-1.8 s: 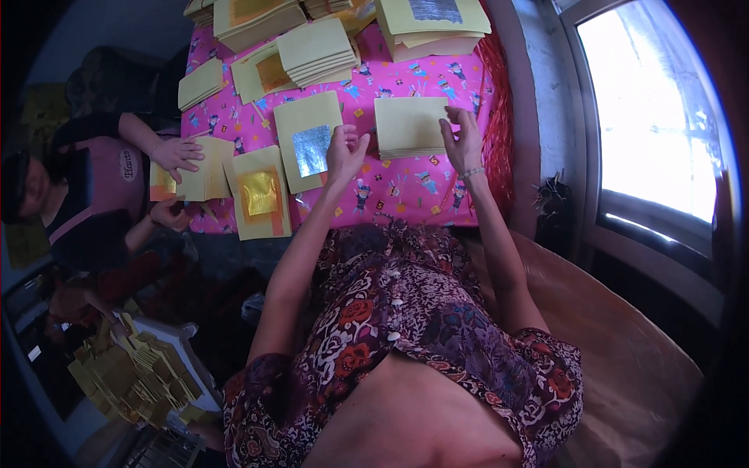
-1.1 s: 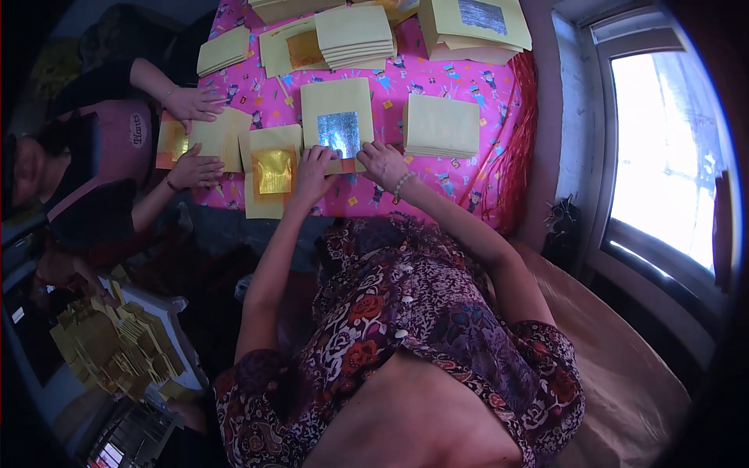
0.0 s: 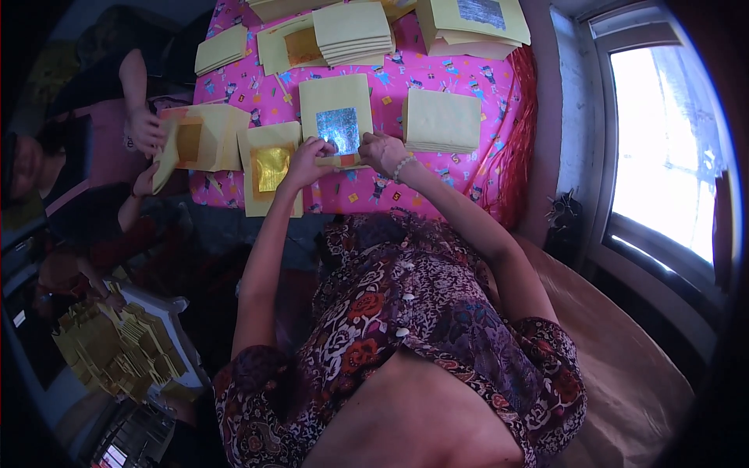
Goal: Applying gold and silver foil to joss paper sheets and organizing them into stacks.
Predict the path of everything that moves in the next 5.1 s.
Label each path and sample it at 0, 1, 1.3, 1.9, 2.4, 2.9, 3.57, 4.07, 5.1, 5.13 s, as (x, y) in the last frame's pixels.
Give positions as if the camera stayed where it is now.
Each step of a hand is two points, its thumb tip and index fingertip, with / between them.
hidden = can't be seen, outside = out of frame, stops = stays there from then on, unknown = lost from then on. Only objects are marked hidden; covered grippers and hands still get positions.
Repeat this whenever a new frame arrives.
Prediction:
yellow joss paper with silver foil: (336, 122) (335, 112) (334, 106) stops
left hand: (336, 171)/(332, 152) (312, 142)/(311, 134) (310, 120)/(306, 117) (312, 107)/(301, 116) (313, 106)/(303, 114) (313, 105)/(306, 100) (330, 113)/(318, 103) stops
right hand: (363, 162)/(365, 156) (363, 145)/(369, 135) (362, 122)/(370, 117) (360, 104)/(374, 109) (360, 102)/(375, 110) (361, 102)/(375, 108) (350, 100)/(357, 94) (344, 120)/(350, 116) (353, 123)/(358, 118) (352, 122)/(358, 118)

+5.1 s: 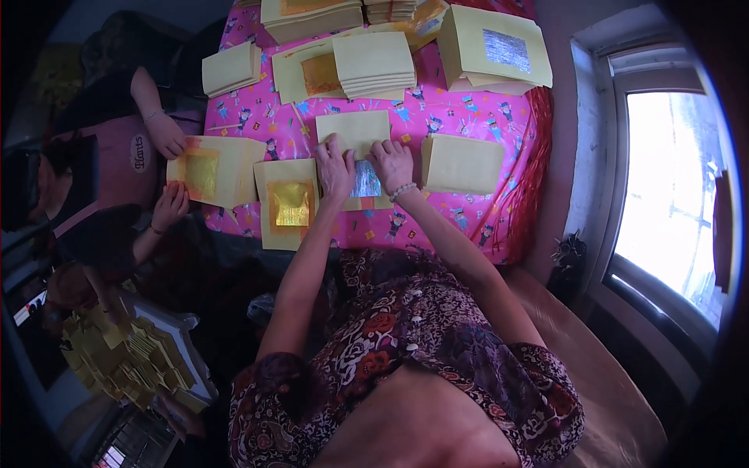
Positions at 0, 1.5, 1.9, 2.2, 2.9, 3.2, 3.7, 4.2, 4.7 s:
yellow joss paper with silver foil: (353, 133) (353, 135) (352, 132) (353, 130) (373, 118) (449, 141) (454, 158) stops
left hand: (351, 150)/(333, 134) (336, 154)/(329, 144) (324, 152)/(313, 149) (321, 138)/(310, 144) (331, 133)/(327, 118) (410, 151)/(411, 137) (424, 163)/(421, 158) (424, 167)/(421, 156) (422, 165)/(409, 154)
right hand: (370, 157)/(376, 153) (361, 154)/(370, 143) (369, 154)/(370, 143) (366, 150)/(368, 144) (402, 128)/(417, 105) (474, 151)/(488, 131) (475, 164)/(484, 151) (472, 168)/(480, 154) (469, 166)/(475, 155)

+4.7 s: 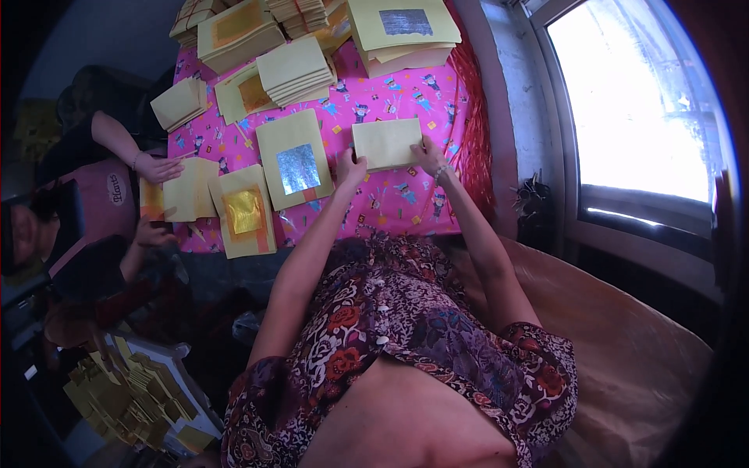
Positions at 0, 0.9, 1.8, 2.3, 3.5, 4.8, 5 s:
yellow joss paper with silver foil: (295, 158) (295, 158) (289, 161) (287, 158) (287, 159) (281, 134) (282, 133)
left hand: (363, 155)/(350, 147) (354, 148)/(341, 141) (299, 209)/(293, 193) (298, 206)/(292, 189) (295, 203)/(290, 191) (272, 149)/(264, 158) (272, 147)/(264, 157)
right hand: (410, 145)/(416, 135) (415, 133)/(429, 128) (325, 201)/(320, 183) (327, 198)/(324, 182) (323, 187)/(324, 183) (318, 140)/(332, 142) (318, 140)/(331, 143)

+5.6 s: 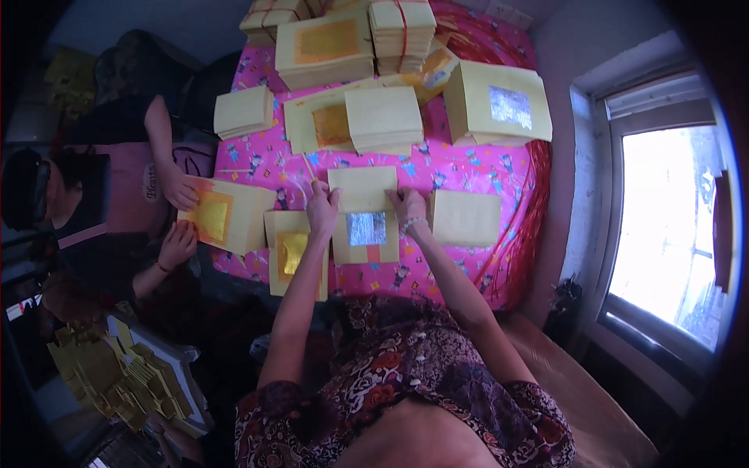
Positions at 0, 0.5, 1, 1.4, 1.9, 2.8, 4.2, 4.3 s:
left hand: (338, 189)/(324, 187) (339, 192)/(340, 184) (358, 202)/(349, 193) (363, 201)/(346, 186) (365, 204)/(349, 186) (351, 211)/(346, 204) (338, 201)/(324, 203) (337, 199)/(323, 202)
right hand: (388, 191)/(398, 199) (387, 190)/(397, 197) (380, 193)/(387, 186) (372, 208)/(374, 204) (384, 216)/(384, 214) (371, 209)/(369, 194) stops

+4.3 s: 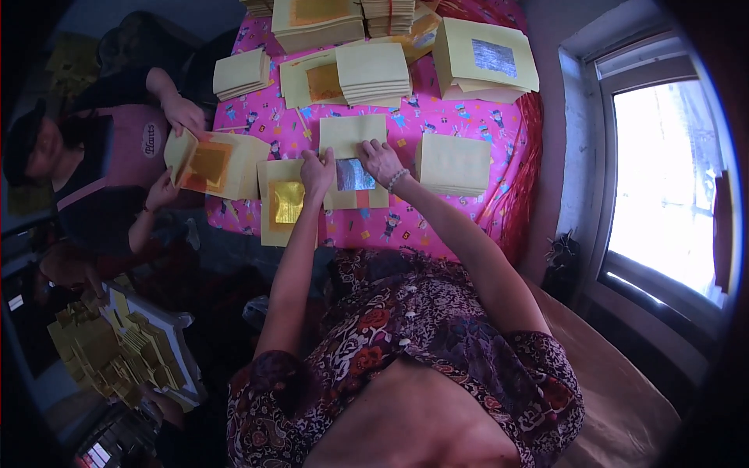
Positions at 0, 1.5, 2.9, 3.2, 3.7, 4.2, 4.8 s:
yellow joss paper with silver foil: (352, 136) (452, 169) (460, 163) stops
yellow joss paper with silver foil: (355, 179) (355, 179) (355, 179) (359, 165) stops
left hand: (330, 150)/(317, 154) (420, 170)/(415, 160) (405, 168)/(389, 153) (358, 205)/(350, 187) (348, 209)/(345, 193) stops
right hand: (365, 160)/(364, 150) (477, 181)/(480, 177) (453, 174)/(456, 163) (383, 207)/(383, 190) (378, 208)/(381, 197) (377, 201)/(382, 194) (377, 201)/(382, 194)

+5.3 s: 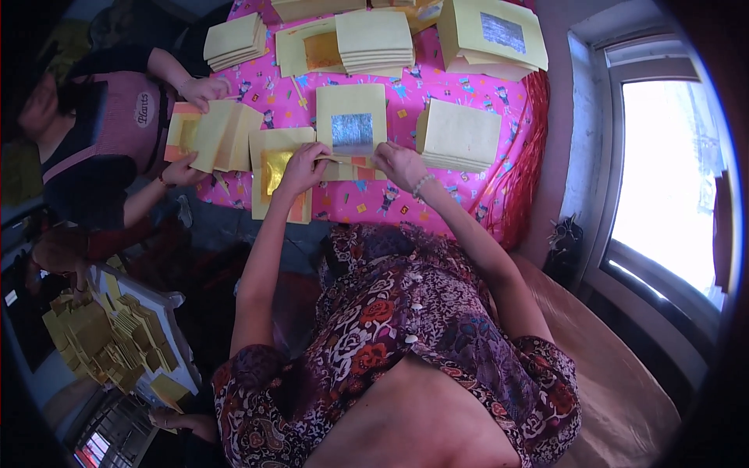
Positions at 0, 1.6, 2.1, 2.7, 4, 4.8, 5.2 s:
yellow joss paper with silver foil: (351, 124) (354, 116) (355, 116) (355, 117) (353, 105) stops
left hand: (328, 161)/(326, 154) (332, 121)/(316, 116) (333, 123)/(314, 119) (332, 123)/(312, 119) (349, 123)/(334, 110) (353, 125)/(341, 119) (354, 126)/(343, 124)
right hand: (374, 163)/(381, 154) (376, 117)/(389, 124) (377, 117)/(390, 124) (377, 118)/(391, 125) (375, 109)/(388, 115) (362, 132)/(370, 129) (367, 134)/(373, 131)

